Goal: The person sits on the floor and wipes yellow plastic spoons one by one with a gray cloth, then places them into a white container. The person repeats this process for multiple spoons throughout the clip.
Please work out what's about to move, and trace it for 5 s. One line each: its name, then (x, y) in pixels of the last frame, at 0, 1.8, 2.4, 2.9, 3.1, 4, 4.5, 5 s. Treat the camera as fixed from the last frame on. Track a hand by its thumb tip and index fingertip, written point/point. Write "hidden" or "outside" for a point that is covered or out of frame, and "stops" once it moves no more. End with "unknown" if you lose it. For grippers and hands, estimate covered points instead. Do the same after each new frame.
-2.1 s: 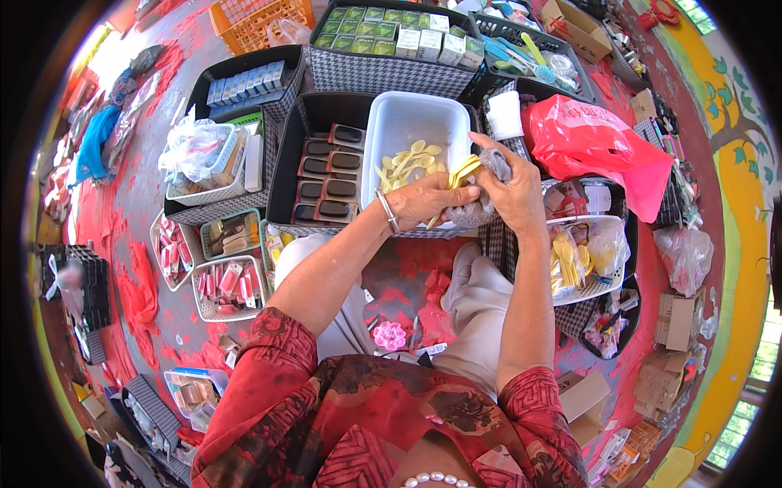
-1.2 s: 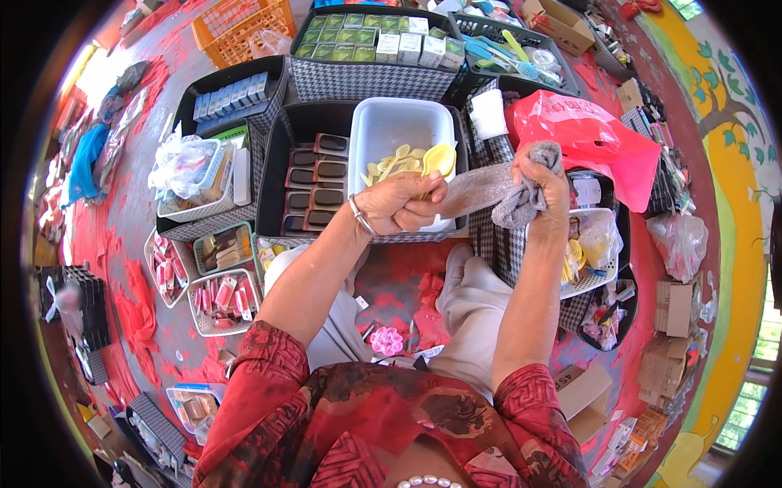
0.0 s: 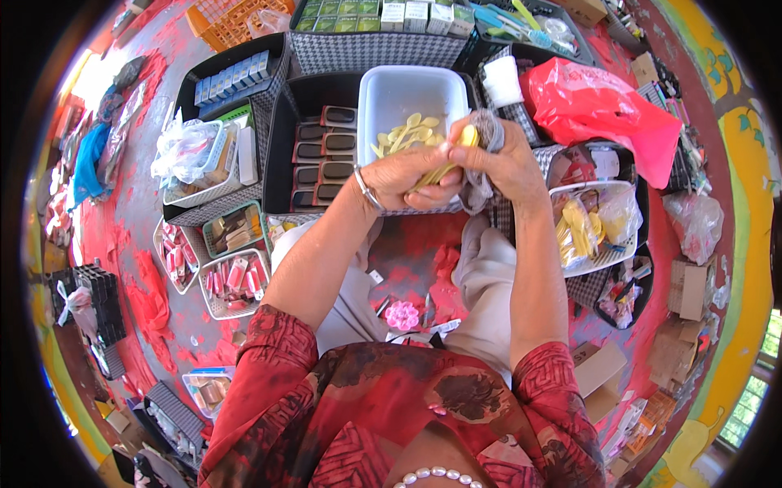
gray cloth: (483, 159) (446, 140) (457, 142) (537, 168) (535, 176) (481, 171) (485, 169) (498, 162)
bunch of yellow plastic spoons: (450, 160) (394, 98) (414, 100) (383, 93) (381, 93) (410, 102) (447, 126) (452, 139)
yellow plastic spoon: hidden hidden (446, 141) (448, 133) (456, 123) (473, 120) (472, 147) (473, 143)
left hand: (446, 139)/(443, 179) (426, 108)/(426, 118) (441, 117)/(438, 126) (407, 95)/(411, 108) (407, 93)/(413, 105) (441, 112)/(444, 120) (458, 137)/(466, 151) (465, 156)/(467, 164)
right hand: (453, 152)/(452, 147) (446, 152)/(441, 142) (456, 157)/(458, 139) (528, 135)/(528, 146) (539, 122)/(535, 125) (503, 119)/(497, 125) (490, 131)/(489, 124) (519, 117)/(516, 123)

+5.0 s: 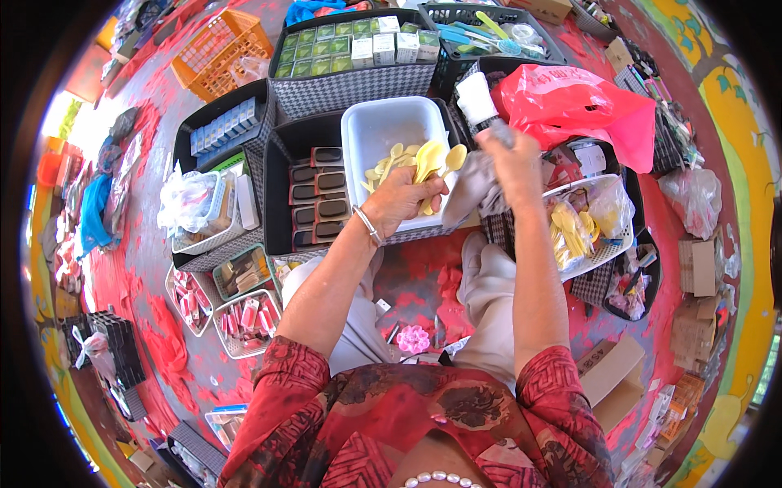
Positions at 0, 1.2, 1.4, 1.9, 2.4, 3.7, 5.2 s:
gray cloth: (475, 181) (483, 180) (465, 191) (466, 206) (453, 203) (487, 229) (447, 240)
bunch of yellow plastic spoons: (428, 166) (447, 175) (442, 173) (440, 175) (425, 166) (486, 190) (475, 179)
left hand: (442, 181)/(446, 187) (435, 156)/(454, 185) (443, 160)/(452, 186) (450, 193)/(445, 205) (424, 182)/(420, 170) (489, 206)/(488, 212) (464, 205)/(466, 189)
right hand: (488, 134)/(487, 140) (470, 154)/(473, 149) (461, 152)/(469, 144) (455, 167)/(446, 148) (443, 161)/(450, 146) (511, 167)/(480, 172) (472, 183)/(472, 183)

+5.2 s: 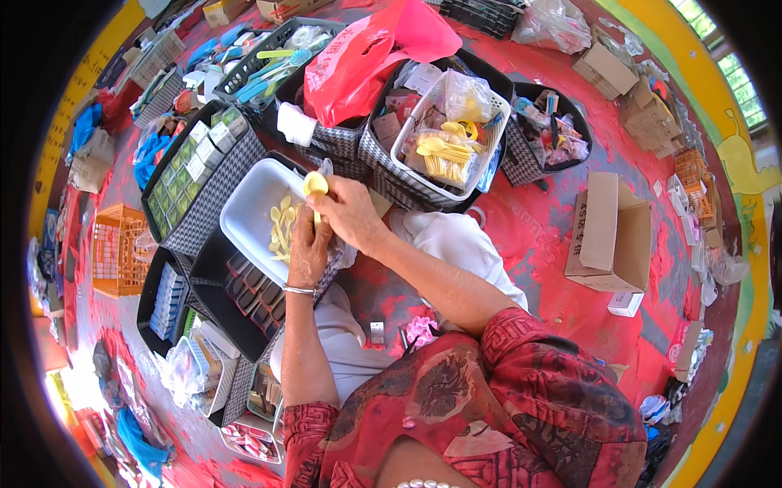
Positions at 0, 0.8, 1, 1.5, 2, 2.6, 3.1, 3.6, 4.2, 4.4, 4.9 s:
gray cloth: (341, 250) (319, 172) (325, 196) (343, 256) (307, 227) (312, 195) (330, 218) (325, 224) stops
bunch of yellow plastic spoons: (316, 193) (297, 192) (316, 180) (308, 183) (316, 206) (309, 221) (363, 159) (480, 125) (458, 131) stops
left hand: (327, 216)/(323, 203) (302, 215)/(316, 199) (328, 216)/(326, 205) (329, 214)/(336, 205) (292, 209)/(318, 213) (296, 206)/(314, 207) (286, 197)/(318, 195) (292, 209)/(304, 211) (295, 211)/(305, 215) stops
right hand: (311, 201)/(316, 198) (299, 216)/(308, 205) (310, 201)/(314, 201) (307, 208)/(323, 204) (329, 225)/(337, 216) (321, 237)/(331, 227) (383, 175)/(387, 165) (485, 139)/(491, 135) (455, 143)/(458, 134) (460, 144)/(459, 136) (457, 148)/(461, 141)

